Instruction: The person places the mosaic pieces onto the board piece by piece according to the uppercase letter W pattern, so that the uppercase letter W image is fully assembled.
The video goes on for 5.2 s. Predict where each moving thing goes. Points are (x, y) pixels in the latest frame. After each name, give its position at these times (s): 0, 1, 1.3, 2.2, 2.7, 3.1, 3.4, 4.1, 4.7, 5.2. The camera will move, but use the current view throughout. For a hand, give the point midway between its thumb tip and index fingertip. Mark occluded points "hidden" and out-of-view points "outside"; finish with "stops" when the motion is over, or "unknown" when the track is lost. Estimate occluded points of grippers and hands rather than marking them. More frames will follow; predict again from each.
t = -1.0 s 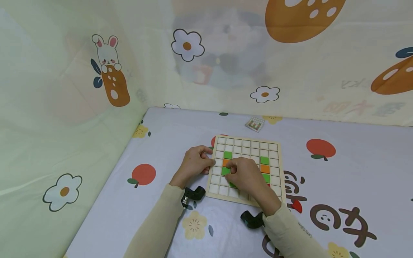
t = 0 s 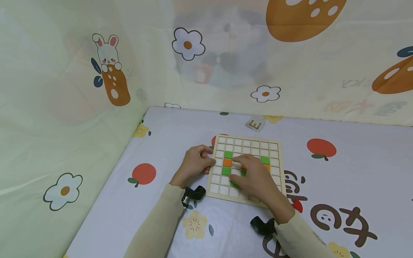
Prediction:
red quarter-circle mosaic piece: (297, 206) (297, 206) (297, 206) (295, 204) (293, 204) (292, 205) (291, 205) (289, 206) stops
right hand: (237, 167) (282, 171) (297, 178) (298, 203) (296, 204) (292, 204) stops

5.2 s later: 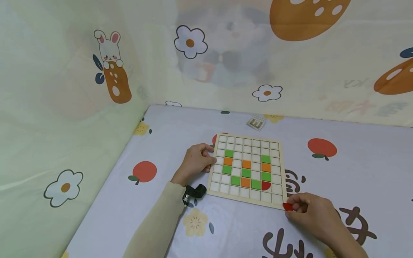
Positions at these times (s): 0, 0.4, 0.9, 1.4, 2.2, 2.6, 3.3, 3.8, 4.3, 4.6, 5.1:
red quarter-circle mosaic piece: (288, 206) (287, 207) (273, 196) (271, 194) (248, 186) (237, 181) (227, 177) stops
right hand: (291, 205) (290, 206) (279, 197) (275, 195) (253, 186) (242, 182) (232, 178) stops

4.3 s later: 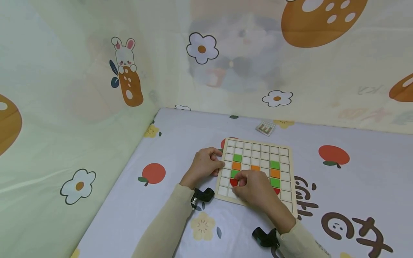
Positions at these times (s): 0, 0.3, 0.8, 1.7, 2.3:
right hand: (239, 183) (239, 183) (240, 182) (252, 172) (270, 173)

